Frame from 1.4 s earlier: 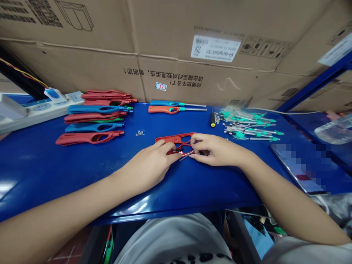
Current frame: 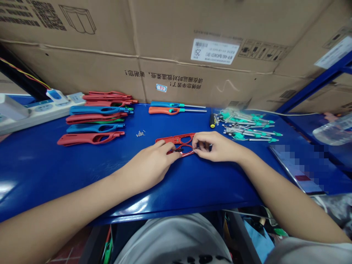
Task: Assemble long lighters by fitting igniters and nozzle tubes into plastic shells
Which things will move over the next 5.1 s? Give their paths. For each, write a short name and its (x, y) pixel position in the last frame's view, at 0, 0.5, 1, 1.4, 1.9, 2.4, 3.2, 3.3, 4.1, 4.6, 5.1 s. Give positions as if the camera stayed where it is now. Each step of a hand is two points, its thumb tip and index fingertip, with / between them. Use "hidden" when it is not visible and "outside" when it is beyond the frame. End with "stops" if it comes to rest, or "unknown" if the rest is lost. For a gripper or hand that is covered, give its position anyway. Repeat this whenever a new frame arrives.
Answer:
red lighter shell half with metal nozzle tube: (181, 152) (182, 152) (182, 152) (184, 151) (184, 151) (185, 152) (180, 154) (179, 154) (177, 156) (174, 157) (174, 156)
green plastic trigger: hidden hidden hidden hidden hidden hidden (193, 148) (190, 149) (184, 153) stops
right hand: (197, 152)/(196, 152) (198, 154)/(194, 155) (225, 119)/(219, 111) (239, 130)/(240, 129) (244, 137)/(241, 137) (243, 139)/(241, 136) (195, 154)/(201, 151) (191, 156)/(198, 153) (191, 154)/(193, 156) (188, 155)/(190, 157) (189, 155)/(190, 157)

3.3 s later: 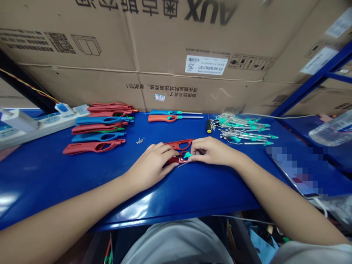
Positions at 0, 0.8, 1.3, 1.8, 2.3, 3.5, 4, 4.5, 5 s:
green plastic trigger: (188, 155) (182, 158) (180, 158) (180, 158) (183, 159) stops
small igniter with wire: hidden hidden hidden hidden hidden hidden (220, 118) (184, 157) (183, 155)
left hand: (177, 164)/(180, 157) (177, 164)/(178, 159) (176, 165)/(177, 160) (175, 164)/(177, 159) (177, 166)/(182, 158) (171, 165)/(186, 160) (175, 165)/(189, 157) (179, 155)/(181, 150) (181, 158)/(185, 156)
right hand: (189, 161)/(196, 158) (189, 159)/(191, 161) (186, 160)/(188, 162) (187, 160)/(188, 162) (189, 156)/(188, 157) (220, 127)/(218, 123) (214, 118)/(211, 114) (183, 162)/(172, 153) (188, 158)/(180, 151)

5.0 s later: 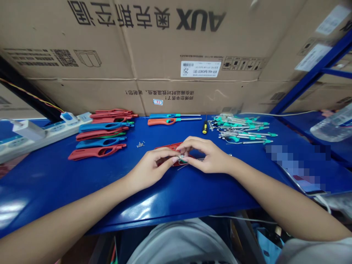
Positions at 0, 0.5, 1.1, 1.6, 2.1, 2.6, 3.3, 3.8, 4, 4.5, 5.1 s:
small igniter with wire: (180, 157) (179, 157) (173, 146) (175, 151) (178, 155) stops
left hand: (179, 159)/(183, 157) (178, 158)/(182, 158) (174, 147)/(175, 146) (178, 152)/(177, 150) (179, 156)/(179, 156) (179, 156)/(180, 157) (181, 157)/(181, 158) (181, 158)/(181, 158) (182, 159)/(181, 159) (178, 158)/(179, 160) (179, 156)/(181, 161)
right hand: (185, 159)/(177, 153) (186, 151)/(181, 153) (184, 162)/(183, 164) (181, 156)/(181, 157) (183, 155)/(182, 157) (182, 154)/(183, 157) (181, 155)/(182, 158) (181, 156)/(181, 159) (181, 157)/(181, 159) (181, 155)/(184, 157) (181, 154)/(184, 156)

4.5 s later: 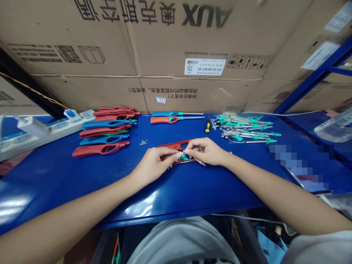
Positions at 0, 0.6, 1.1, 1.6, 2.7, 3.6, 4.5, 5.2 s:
small igniter with wire: (183, 154) (183, 152) (182, 153) (177, 155) stops
left hand: (182, 156)/(182, 158) (182, 154)/(184, 159) (182, 154)/(182, 160) (176, 158)/(175, 158) (172, 158)/(174, 157) (171, 158)/(171, 159) (170, 158)/(173, 158) (176, 161)/(180, 161)
right hand: (184, 153)/(187, 156) (184, 152)/(187, 154) (182, 152)/(186, 155) (186, 146)/(186, 150) (186, 156)/(178, 155) (185, 160)/(176, 160) (189, 153)/(183, 151) (190, 160)/(189, 159)

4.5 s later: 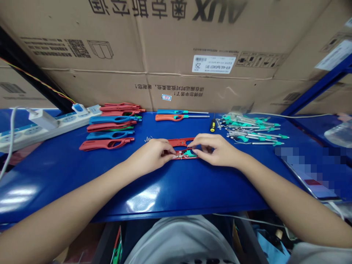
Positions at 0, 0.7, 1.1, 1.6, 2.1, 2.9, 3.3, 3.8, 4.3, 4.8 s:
left hand: (175, 156)/(177, 156) (181, 159)/(184, 159) (180, 159)/(187, 159) (179, 159)/(189, 159) (178, 159)/(191, 157) (177, 159)/(189, 159) (177, 159)/(189, 158) (177, 159)/(190, 158) (178, 158)/(188, 158) (183, 160)/(187, 150)
right hand: (195, 152)/(188, 149) (194, 159)/(193, 158) (194, 157)/(194, 158) (196, 156)/(194, 157) (197, 155)/(196, 157) (197, 156)/(195, 157) (197, 156)/(196, 159) (196, 156)/(195, 158) (196, 156)/(194, 158) (198, 146)/(196, 145)

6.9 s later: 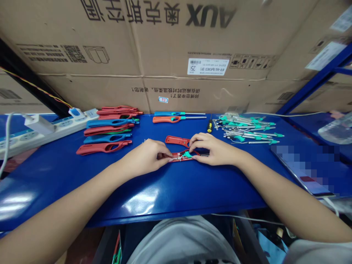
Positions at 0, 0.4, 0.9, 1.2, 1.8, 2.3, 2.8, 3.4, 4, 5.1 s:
red lighter shell half with metal nozzle tube: (178, 157) (178, 157) (178, 157) (178, 156) (178, 157) (179, 158) (179, 158) (180, 154) (181, 147) (181, 156)
red lighter shell cover half: (181, 142) (182, 142) (182, 142) (182, 142) (183, 143) (181, 153) (181, 154) (180, 151) (181, 143) (182, 154)
left hand: (174, 159)/(175, 159) (172, 160)/(174, 160) (172, 160)/(176, 159) (172, 157)/(175, 156) (172, 150)/(180, 141) (175, 159)/(177, 156) (173, 159)/(174, 156) (177, 157)/(178, 151) (173, 148)/(176, 142) (180, 159)/(176, 158)
right hand: (194, 157)/(191, 155) (194, 157)/(195, 159) (193, 156)/(193, 157) (201, 145)/(195, 145) (195, 138)/(195, 139) (193, 158)/(187, 149) (191, 160)/(187, 151) (190, 156)/(187, 153) (194, 146)/(195, 146) (186, 158)/(182, 152)

